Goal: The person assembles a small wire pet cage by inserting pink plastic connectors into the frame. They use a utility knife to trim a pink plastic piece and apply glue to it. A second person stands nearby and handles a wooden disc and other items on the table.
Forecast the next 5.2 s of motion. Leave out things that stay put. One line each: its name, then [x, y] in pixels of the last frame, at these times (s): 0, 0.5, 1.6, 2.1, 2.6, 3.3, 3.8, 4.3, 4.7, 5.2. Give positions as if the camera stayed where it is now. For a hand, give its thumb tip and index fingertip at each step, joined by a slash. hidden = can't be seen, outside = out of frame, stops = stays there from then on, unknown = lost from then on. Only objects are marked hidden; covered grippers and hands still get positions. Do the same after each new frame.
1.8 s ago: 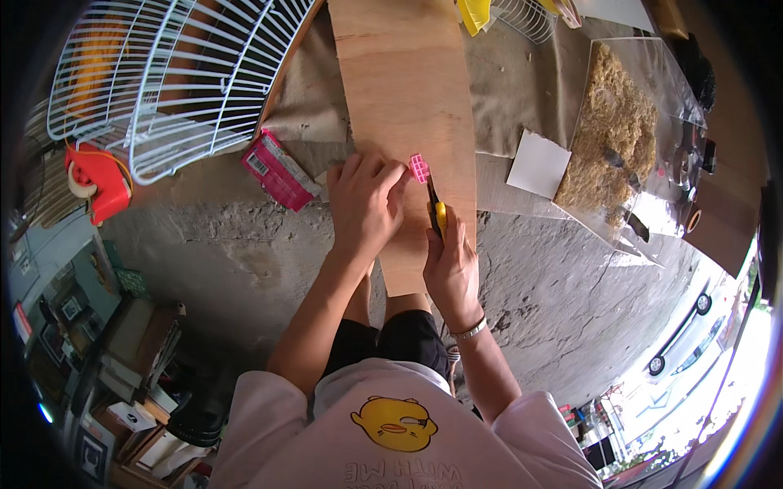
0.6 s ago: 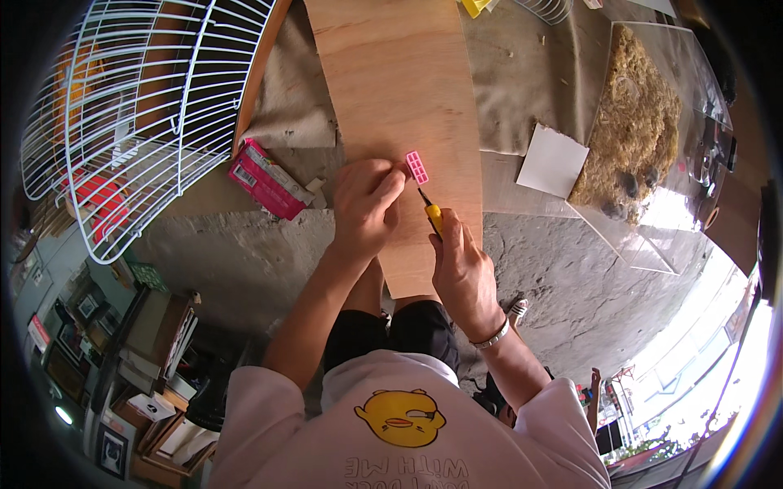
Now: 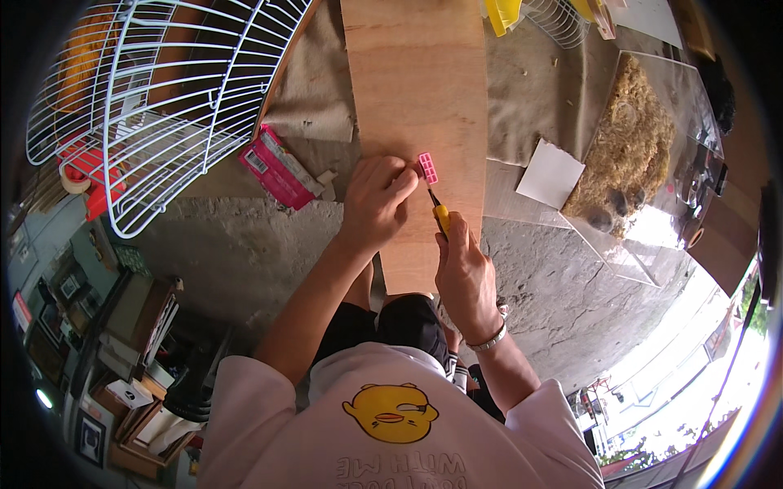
yellow utility knife: [442, 216] [441, 211] [444, 214] [445, 219] [441, 205] [442, 201] [483, 216] [447, 159] [444, 208] [436, 208]
right hand: [439, 237]/[451, 219] [441, 229]/[450, 216] [445, 231]/[454, 218] [447, 237]/[456, 225] [446, 227]/[454, 211] [441, 218]/[453, 205] [463, 229]/[478, 205] [429, 173]/[438, 178] [440, 227]/[455, 200] [435, 229]/[449, 205]

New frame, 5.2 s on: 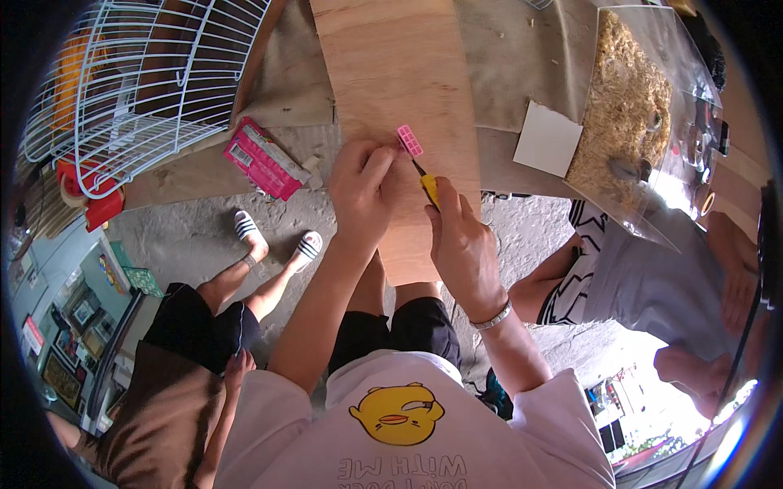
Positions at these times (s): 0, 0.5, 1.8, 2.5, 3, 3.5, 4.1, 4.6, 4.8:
yellow utility knife: [429, 187] [433, 185] [437, 187] [436, 180] [433, 171] [442, 176] [471, 182] [437, 183] [439, 181]
left hand: [387, 163]/[393, 151] [386, 163]/[398, 153] [393, 161]/[398, 153] [392, 154]/[397, 147] [396, 154]/[400, 149] [398, 157]/[402, 150] [396, 143]/[395, 142] stops
right hand: [430, 210]/[442, 182] [434, 205]/[446, 187] [441, 209]/[451, 190] [440, 201]/[450, 184] [437, 191]/[444, 174] [444, 199]/[453, 179] [462, 201]/[476, 173] [436, 201]/[448, 173] [438, 202]/[449, 172]

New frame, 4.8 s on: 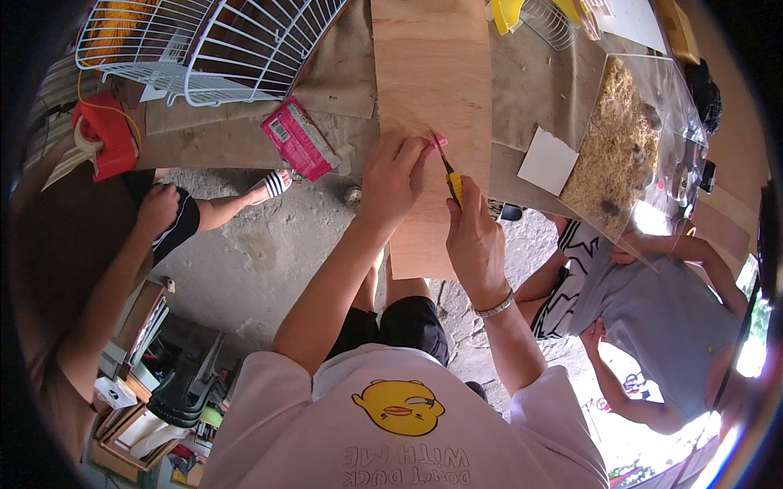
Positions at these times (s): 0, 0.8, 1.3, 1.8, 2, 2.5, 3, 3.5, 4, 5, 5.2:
yellow utility knife: [454, 185] [457, 183] [454, 181] [455, 182] [456, 184] [458, 183] [459, 181] [456, 170] [487, 172] [479, 117] [479, 117]
pink plastic piece with round head: [437, 142] [438, 142] [438, 142] [440, 145] [441, 147] [440, 142] [438, 141] [434, 133] [432, 131] [416, 219] [413, 229]
left hand: [425, 150]/[424, 145] [427, 154]/[425, 147] [423, 159]/[426, 149] [425, 160]/[427, 153] [422, 160]/[425, 153] [422, 161]/[424, 153] [425, 150]/[428, 144] [427, 143]/[424, 141] [426, 143]/[421, 138] [410, 224]/[405, 224] [409, 233]/[405, 229]
right hand: [450, 203]/[463, 178] [455, 202]/[466, 176] [452, 199]/[463, 176] [452, 199]/[463, 182] [454, 203]/[465, 185] [455, 201]/[466, 185] [458, 201]/[470, 190] [454, 188]/[466, 176] [474, 186]/[491, 157] [414, 228]/[413, 225] [414, 231]/[409, 232]

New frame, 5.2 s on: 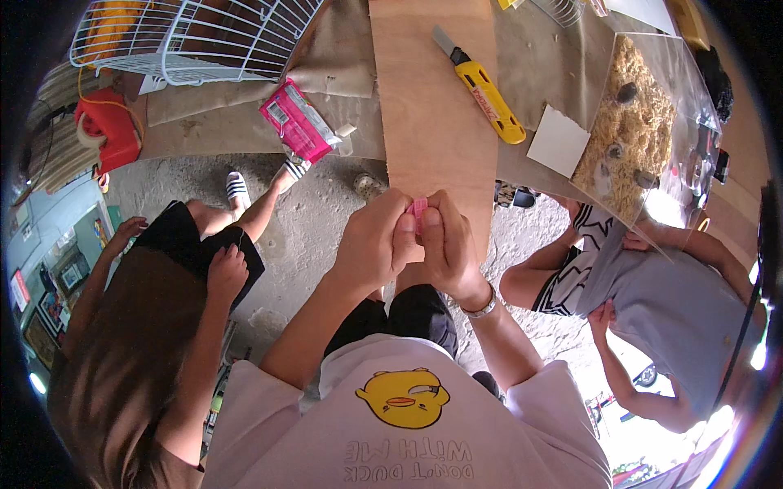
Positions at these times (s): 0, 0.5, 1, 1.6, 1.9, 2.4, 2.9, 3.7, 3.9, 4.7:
yellow utility knife: [485, 94] [485, 94] [485, 94] [485, 94] [479, 80] [486, 125] [466, 161] [421, 145] stops
pink plastic piece with round head: [418, 210] [390, 227] [388, 234] [385, 196] [387, 175] [408, 165] [504, 174] [655, 189] [657, 194] [687, 207]
pink plastic grid tab: hidden [451, 170] [440, 116] stops
left hand: [414, 214]/[410, 210] [375, 229]/[396, 225] [372, 242]/[395, 226] [365, 194]/[389, 206] [382, 178]/[391, 180] [401, 173]/[395, 161] [497, 184]/[491, 164] [659, 189]/[651, 179] [659, 194]/[652, 184] [686, 210]/[684, 201]
right hand: [419, 213]/[415, 214] [456, 170]/[450, 173] [390, 255]/[402, 221] [461, 169]/[477, 145] [486, 106]/[503, 83] [476, 142]/[503, 120] [458, 180]/[481, 163] [442, 165]/[442, 142] [442, 174]/[439, 145] [439, 167]/[439, 147]

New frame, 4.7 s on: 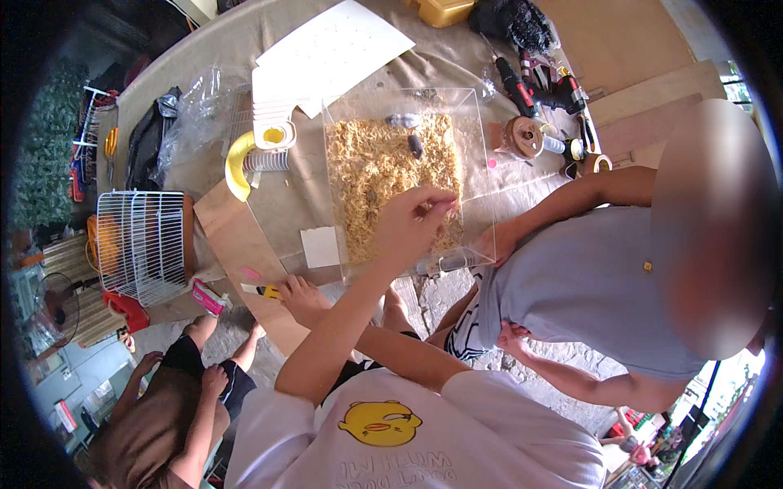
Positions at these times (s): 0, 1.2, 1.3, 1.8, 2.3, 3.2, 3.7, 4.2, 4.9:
yellow utility knife: [270, 292] [223, 448] [218, 447] [210, 442] [209, 448] [220, 456] [224, 459] [228, 459] [227, 453]
pink plastic piece with round head: [454, 203] [205, 413] [203, 414] [196, 413] [197, 414] [203, 431] stops
left hand: [448, 210]/[450, 200] [198, 415]/[208, 412] [199, 418]/[204, 416] [196, 418]/[192, 414] [194, 413]/[191, 412] [199, 436]/[202, 427] [203, 441]/[205, 432] stops
right hand: [284, 298]/[280, 286] [237, 446]/[215, 421] [233, 446]/[213, 421] [226, 442]/[205, 417] [225, 449]/[207, 422] [237, 457]/[220, 432] [240, 459]/[224, 437] [243, 459]/[229, 438] [242, 454]/[230, 433]

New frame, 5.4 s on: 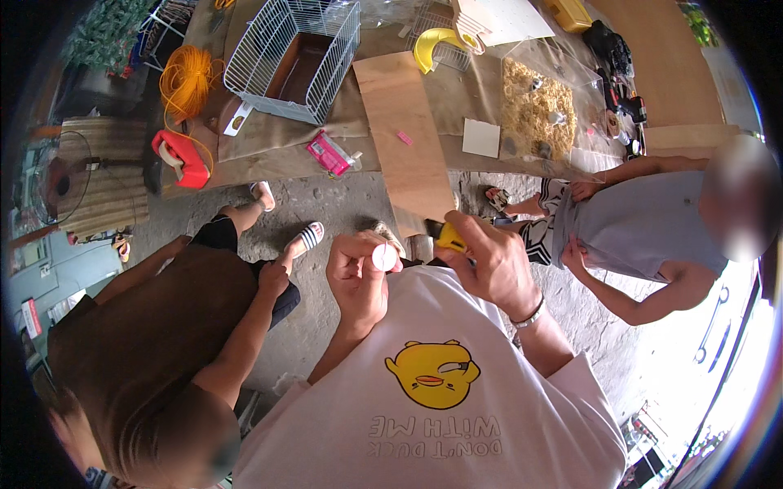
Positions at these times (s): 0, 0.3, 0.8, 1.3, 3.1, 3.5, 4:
yellow utility knife: [449, 236] [449, 222] [417, 238] [445, 262] [430, 272] [448, 250] [429, 283]
pink plastic piece with round head: [384, 257] [383, 252] [398, 248] [398, 228] [386, 255] [383, 273] [381, 261]
left hand: [380, 258]/[375, 253] [377, 253]/[375, 246] [392, 247]/[391, 245] [393, 229]/[393, 228] [381, 264]/[376, 254] [381, 276]/[376, 264] [379, 265]/[370, 258]
right hand: [437, 253]/[452, 222] [415, 245]/[412, 231] [409, 249]/[408, 229] [429, 253]/[433, 247] [422, 288]/[435, 260] [440, 264]/[453, 242] [421, 302]/[436, 267]

